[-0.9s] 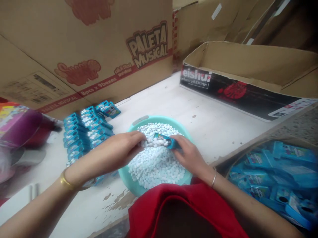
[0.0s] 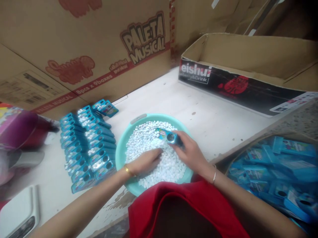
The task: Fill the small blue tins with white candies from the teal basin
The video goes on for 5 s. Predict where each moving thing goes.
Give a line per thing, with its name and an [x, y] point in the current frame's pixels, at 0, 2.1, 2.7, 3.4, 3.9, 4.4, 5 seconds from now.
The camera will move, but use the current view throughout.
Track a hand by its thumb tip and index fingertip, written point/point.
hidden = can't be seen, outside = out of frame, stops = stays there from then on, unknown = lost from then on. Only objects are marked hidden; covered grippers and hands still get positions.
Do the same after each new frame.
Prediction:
narrow metal scoop: [162, 151] hidden [143, 145] [162, 147] [144, 146] [158, 145] [129, 138]
small blue tin: [170, 138] hidden [110, 112] stops
small blue tin: hidden hidden hidden [207, 143] [172, 141] [166, 145] [176, 139]
right hand: [172, 143]/[171, 134] [268, 138]/[267, 132] [249, 148]/[254, 147] [208, 147]/[207, 133] [176, 146]/[175, 137] [173, 150]/[167, 143] [178, 146]/[183, 136]

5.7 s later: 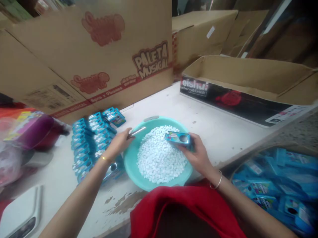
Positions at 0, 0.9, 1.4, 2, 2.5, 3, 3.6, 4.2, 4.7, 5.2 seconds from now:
narrow metal scoop: [137, 132] [158, 150] [157, 142] [151, 145] [155, 145] [164, 140] [163, 150] [161, 142] [153, 149] [159, 149]
small blue tin: [179, 139] [183, 137] [169, 146] [175, 142] [176, 139] [170, 146] [175, 140] [168, 147] [174, 142] [178, 137]
left hand: [135, 137]/[133, 134] [150, 155]/[151, 152] [149, 145]/[149, 146] [148, 149]/[149, 150] [147, 150]/[148, 148] [144, 144]/[151, 148] [161, 156]/[163, 154] [150, 144]/[148, 148] [149, 150]/[150, 151] [152, 152]/[153, 150]
right hand: [180, 146]/[185, 137] [181, 142]/[186, 132] [176, 149]/[171, 142] [178, 144]/[180, 136] [179, 143]/[181, 135] [177, 149]/[173, 141] [177, 144]/[180, 135] [177, 150]/[172, 141] [177, 145]/[178, 137] [178, 141]/[182, 133]

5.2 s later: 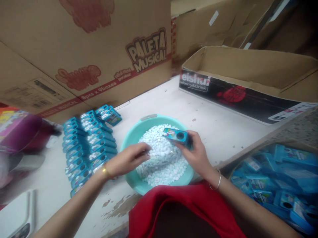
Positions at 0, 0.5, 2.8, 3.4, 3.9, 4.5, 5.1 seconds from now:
narrow metal scoop: [158, 153] [167, 146] [161, 155] [158, 147] [160, 151] [154, 144] [154, 145]
small blue tin: [176, 136] [170, 146] [118, 121] stops
small blue tin: hidden hidden [263, 153] [198, 146] [173, 150] [182, 139] [180, 139]
left hand: [150, 157]/[151, 154] [141, 148]/[148, 154] [163, 159]/[164, 157] [148, 155]/[149, 150] [147, 157]/[149, 158] [151, 148]/[153, 147] [146, 151]/[149, 147]
right hand: [178, 144]/[183, 135] [176, 151]/[174, 143] [269, 160]/[255, 151] [199, 156]/[201, 145] [183, 158]/[177, 147] [185, 147]/[188, 139] [187, 147]/[187, 137]

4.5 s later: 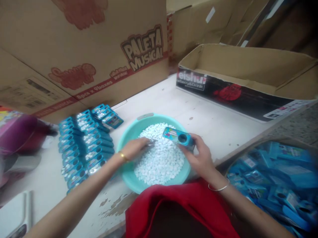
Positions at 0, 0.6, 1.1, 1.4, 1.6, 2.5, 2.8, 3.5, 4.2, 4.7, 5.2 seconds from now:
narrow metal scoop: [151, 143] [150, 144] [160, 145] [140, 142] [157, 152] [164, 143] [140, 140] [153, 149] [148, 135] [162, 150] [151, 145]
small blue tin: [178, 138] [176, 138] [168, 145] [174, 140] [176, 137] [168, 144] [171, 140] [178, 135] [168, 144] [176, 137] [171, 141]
left hand: [148, 148]/[150, 146] [141, 150]/[144, 146] [135, 151]/[144, 154] [135, 145]/[135, 146] [154, 155]/[155, 154] [148, 147]/[149, 152] [138, 144]/[137, 146] [146, 154]/[148, 150] [128, 141]/[135, 140] [161, 157]/[163, 155] [140, 149]/[141, 148]
right hand: [181, 146]/[184, 137] [182, 146]/[182, 136] [177, 152]/[173, 141] [180, 148]/[179, 138] [180, 145]/[182, 136] [177, 150]/[173, 140] [179, 147]/[178, 137] [180, 143]/[182, 135] [177, 149]/[174, 140] [179, 145]/[183, 136] [179, 148]/[176, 138]

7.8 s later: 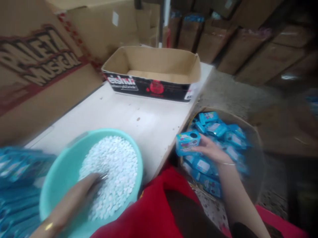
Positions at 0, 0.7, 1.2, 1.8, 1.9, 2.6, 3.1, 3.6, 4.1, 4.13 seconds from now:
narrow metal scoop: hidden [69, 186] [72, 192] [109, 166] [112, 167] [69, 186] [53, 178] [108, 176] [67, 189] [68, 188]
small blue tin: [188, 142] [117, 162] [103, 175] [112, 154] [114, 152] [104, 168] [105, 165] [108, 155] [102, 168] [102, 168]
right hand: [191, 148]/[188, 136] [126, 168]/[118, 158] [117, 176]/[103, 171] [121, 162]/[119, 151] [121, 161]/[120, 148] [120, 169]/[105, 164] [119, 167]/[108, 161] [118, 162]/[113, 153] [118, 169]/[104, 163] [118, 170]/[103, 164]

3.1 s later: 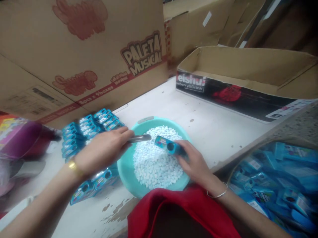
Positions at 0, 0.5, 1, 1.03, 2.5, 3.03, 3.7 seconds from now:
narrow metal scoop: [140, 138] [160, 155] [150, 150] [150, 150] [149, 149] [142, 137] [162, 155]
small blue tin: [169, 146] [173, 139] [166, 147] [166, 147] [166, 147] [168, 145] [174, 137]
left hand: [133, 145]/[137, 145] [158, 163]/[161, 160] [139, 154]/[141, 154] [138, 153]/[141, 154] [139, 155]/[141, 153] [130, 145]/[133, 147] [157, 161]/[157, 157]
right hand: [179, 154]/[174, 144] [179, 149]/[178, 139] [177, 155]/[170, 144] [176, 155]/[169, 145] [177, 154]/[170, 144] [176, 153]/[172, 143] [179, 148]/[180, 137]

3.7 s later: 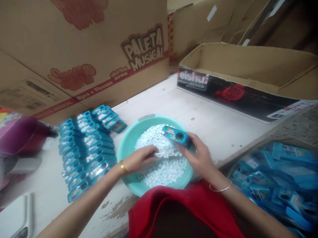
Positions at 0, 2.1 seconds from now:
right hand: [181, 146]/[182, 136] [256, 169]/[261, 170]

